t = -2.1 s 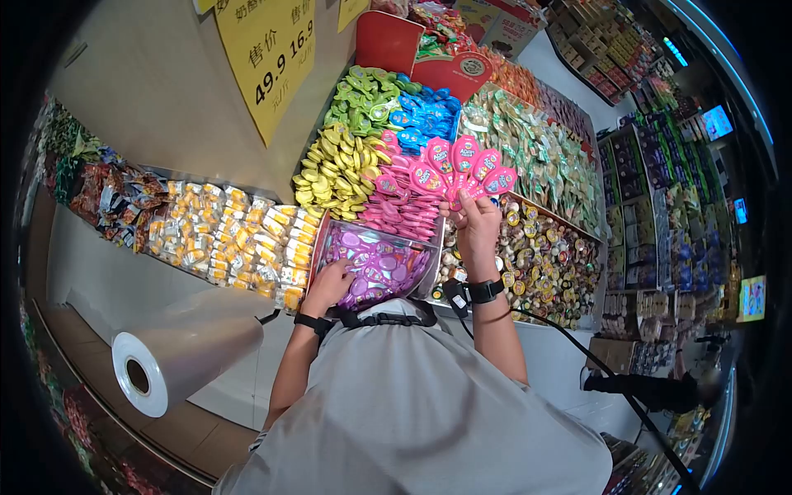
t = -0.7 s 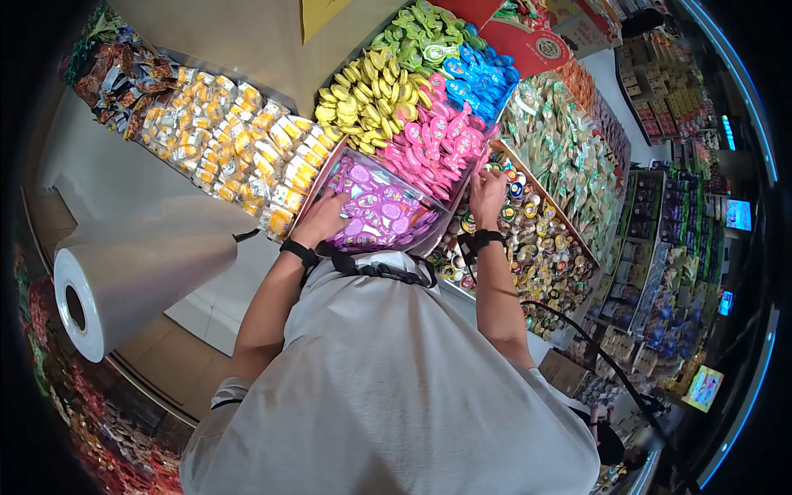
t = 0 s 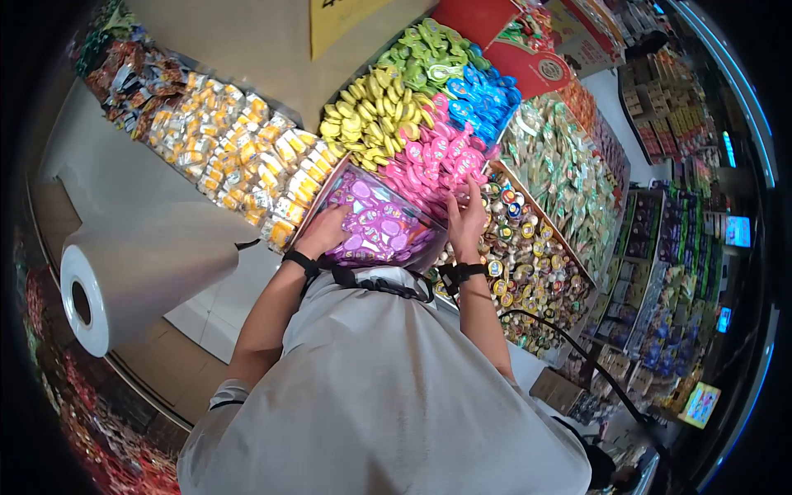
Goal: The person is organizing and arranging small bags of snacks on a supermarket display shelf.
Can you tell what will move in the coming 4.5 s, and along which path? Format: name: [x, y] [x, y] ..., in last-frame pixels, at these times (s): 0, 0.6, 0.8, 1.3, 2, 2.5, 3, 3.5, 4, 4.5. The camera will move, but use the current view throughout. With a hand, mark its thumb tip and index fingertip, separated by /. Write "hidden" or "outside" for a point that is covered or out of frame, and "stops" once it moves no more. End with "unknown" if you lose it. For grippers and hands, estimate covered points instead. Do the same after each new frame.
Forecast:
left hand: [345, 234]/[348, 208] [343, 227]/[343, 221] [350, 222]/[345, 217] [359, 224]/[357, 213] [313, 182]/[318, 170] [288, 181]/[277, 161] [271, 168]/[262, 149] [261, 155]/[240, 142] [278, 170]/[275, 150] [258, 326]/[256, 317]
right hand: [449, 195]/[466, 179] [451, 200]/[453, 196] [444, 207]/[447, 203] [435, 213]/[435, 207] [437, 207]/[438, 205] [436, 207]/[437, 206] [436, 206]/[438, 205] [434, 210]/[435, 208] [437, 212]/[436, 213] [438, 205]/[438, 207]

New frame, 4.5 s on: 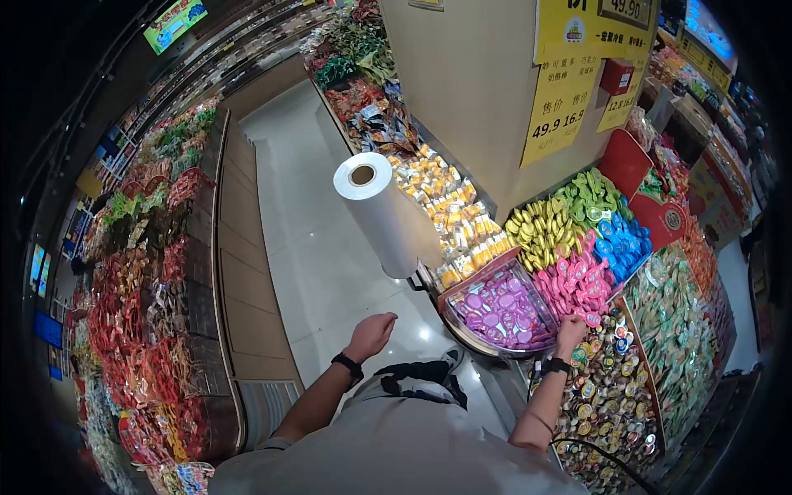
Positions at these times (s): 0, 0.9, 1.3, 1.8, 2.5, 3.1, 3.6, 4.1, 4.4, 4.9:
left hand: [393, 323]/[394, 318] [291, 278]/[294, 280] [326, 174]/[330, 173] [347, 146]/[351, 146] [377, 144]/[377, 147] [375, 138]/[377, 143] [384, 120]/[381, 126] stops
right hand: [564, 318]/[563, 320] [316, 180]/[319, 182] [392, 158]/[394, 160] [398, 160]/[406, 157] [406, 156]/[407, 163] [400, 160]/[403, 167] [404, 157]/[403, 161] [403, 158]/[405, 162] [400, 156]/[402, 161] [407, 123]/[407, 132]

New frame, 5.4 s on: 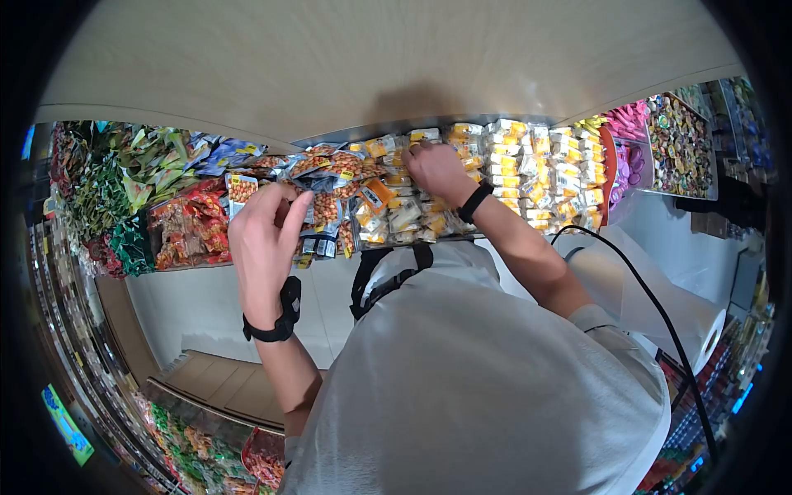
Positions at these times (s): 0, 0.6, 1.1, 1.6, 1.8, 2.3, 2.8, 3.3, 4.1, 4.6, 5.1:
left hand: [309, 195]/[290, 204] [403, 338]/[363, 373] [424, 407]/[335, 464] unknown

